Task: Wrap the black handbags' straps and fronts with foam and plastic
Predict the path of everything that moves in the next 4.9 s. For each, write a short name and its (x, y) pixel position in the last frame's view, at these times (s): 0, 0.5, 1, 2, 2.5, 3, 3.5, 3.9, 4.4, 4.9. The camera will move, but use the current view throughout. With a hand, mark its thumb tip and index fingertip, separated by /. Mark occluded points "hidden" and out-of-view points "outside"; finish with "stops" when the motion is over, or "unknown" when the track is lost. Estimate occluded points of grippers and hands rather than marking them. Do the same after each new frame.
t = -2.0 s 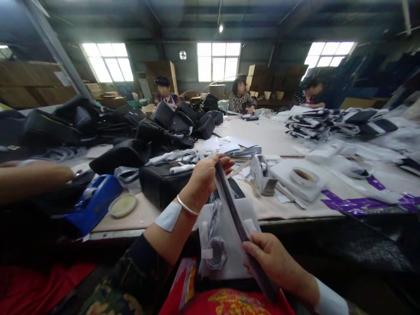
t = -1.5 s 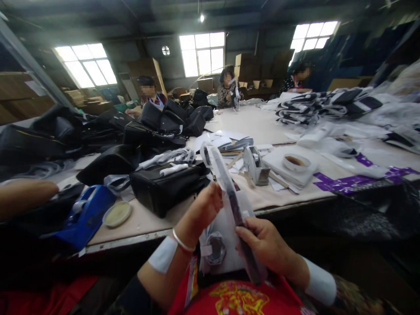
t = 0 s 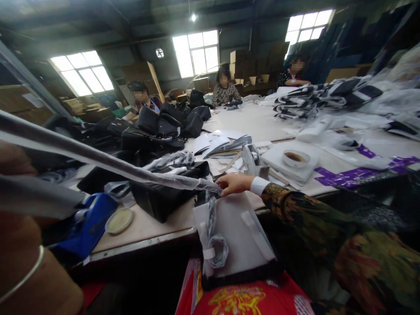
dark handbag strap in plastic sleeve: (112, 164) (183, 244) (198, 225) (183, 204) (175, 197) (205, 197) (195, 191) (202, 188) (199, 190) (211, 204)
right hand: (223, 195)/(219, 191) (227, 193)/(222, 196) (224, 192)/(218, 193) (223, 196)/(222, 195) (221, 193)/(217, 186) (210, 153)/(204, 150) (203, 223)/(207, 235) (206, 209)/(208, 225) (218, 245)/(228, 267) (232, 267)/(244, 297)

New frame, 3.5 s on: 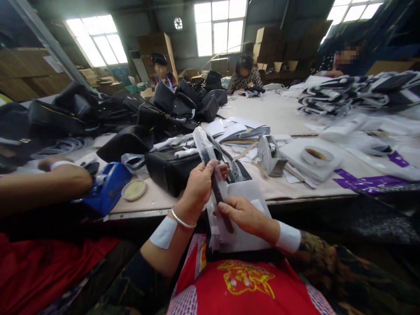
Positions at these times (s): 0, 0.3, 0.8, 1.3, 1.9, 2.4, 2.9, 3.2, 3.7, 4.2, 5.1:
dark handbag strap in plastic sleeve: (213, 171) (220, 168) (217, 170) (229, 184) (242, 163) (225, 165) (222, 165) (234, 163) (215, 171) (237, 166) (225, 170)
left hand: (216, 160)/(219, 163) (228, 169)/(230, 173) (221, 159)/(224, 167) (217, 129)/(222, 138) (252, 187)/(244, 198) (241, 188)/(243, 190) (235, 194)/(235, 204) (236, 198)/(235, 201) (236, 202)/(233, 213) (237, 211)/(235, 224) (237, 211)/(240, 219)
right hand: (218, 201)/(219, 213) (225, 188)/(222, 204) (230, 223)/(236, 243) (243, 243)/(249, 270) (247, 207)/(245, 221) (252, 197)/(245, 214) (240, 204)/(244, 213) (241, 207)/(242, 212) (242, 204)/(235, 201) (235, 202)/(242, 212) (233, 203)/(234, 210)

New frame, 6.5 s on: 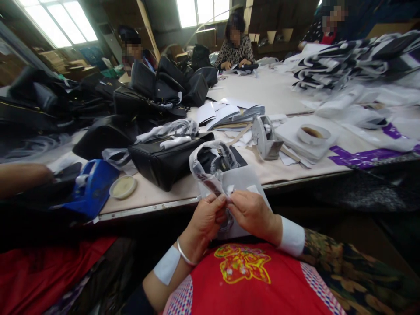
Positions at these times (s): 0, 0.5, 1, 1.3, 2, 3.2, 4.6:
dark handbag strap in plastic sleeve: (206, 177) (217, 176) (219, 179) (217, 179) (221, 182) (232, 185) (233, 185)
left hand: (225, 197)/(222, 204) (232, 201)/(233, 207) (229, 200)/(229, 207) (227, 195)/(224, 201) (223, 196)/(223, 207) (236, 198)/(234, 207) (238, 191)/(238, 203)
right hand: (228, 202)/(231, 210) (223, 201)/(224, 204) (227, 202)/(225, 204) (228, 206)/(229, 210) (227, 204)/(235, 213) (234, 207)/(236, 211) (245, 179)/(236, 172)

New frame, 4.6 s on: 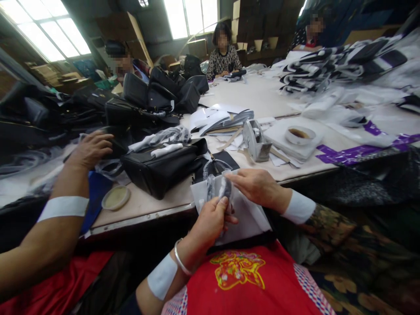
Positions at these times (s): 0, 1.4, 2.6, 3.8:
dark handbag strap in plastic sleeve: (224, 190) (224, 189) (229, 205) (227, 203)
small white foam strip: hidden (256, 207) (237, 206) (229, 213)
left hand: (229, 195)/(229, 207) (228, 194)/(231, 205) (237, 220)/(238, 223) (235, 217)/(240, 216)
right hand: (235, 183)/(226, 176) (259, 219)/(264, 229) (230, 212)/(235, 192) (227, 211)/(229, 195)

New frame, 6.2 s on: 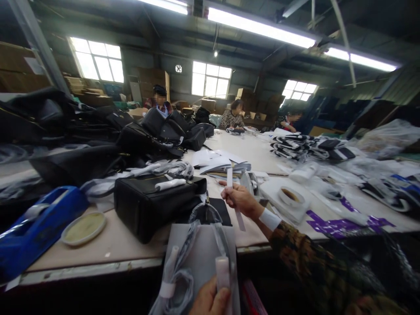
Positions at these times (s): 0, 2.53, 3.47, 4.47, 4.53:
dark handbag strap in plastic sleeve: (221, 254) (219, 263) (221, 261) (216, 276) (217, 276)
small white foam strip: (223, 274) (217, 280) (220, 282) (224, 288) (225, 289)
strip of tape: (232, 188) hidden (239, 314) outside outside
left hand: (232, 287)/(236, 289) (225, 289)/(231, 304) (228, 292)/(230, 304) unknown

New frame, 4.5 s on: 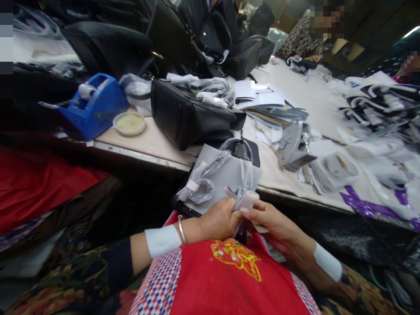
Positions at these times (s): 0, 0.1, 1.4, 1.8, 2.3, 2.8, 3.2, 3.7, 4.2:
small white foam strip: (247, 202) (247, 203) (252, 203) (247, 203) (251, 205) (251, 210) (252, 208) (250, 202) (252, 202)
strip of tape: (259, 226) (259, 226) hidden (264, 217) (272, 223) (270, 225) (270, 226) (262, 221) hidden
right hand: (242, 213)/(234, 204) (241, 213)/(234, 204) (256, 209)/(241, 201) (272, 227)/(257, 205) (251, 200)/(257, 203) (257, 196)/(260, 201) (255, 192)/(259, 199) (264, 217)/(257, 213) (259, 226)/(244, 224)

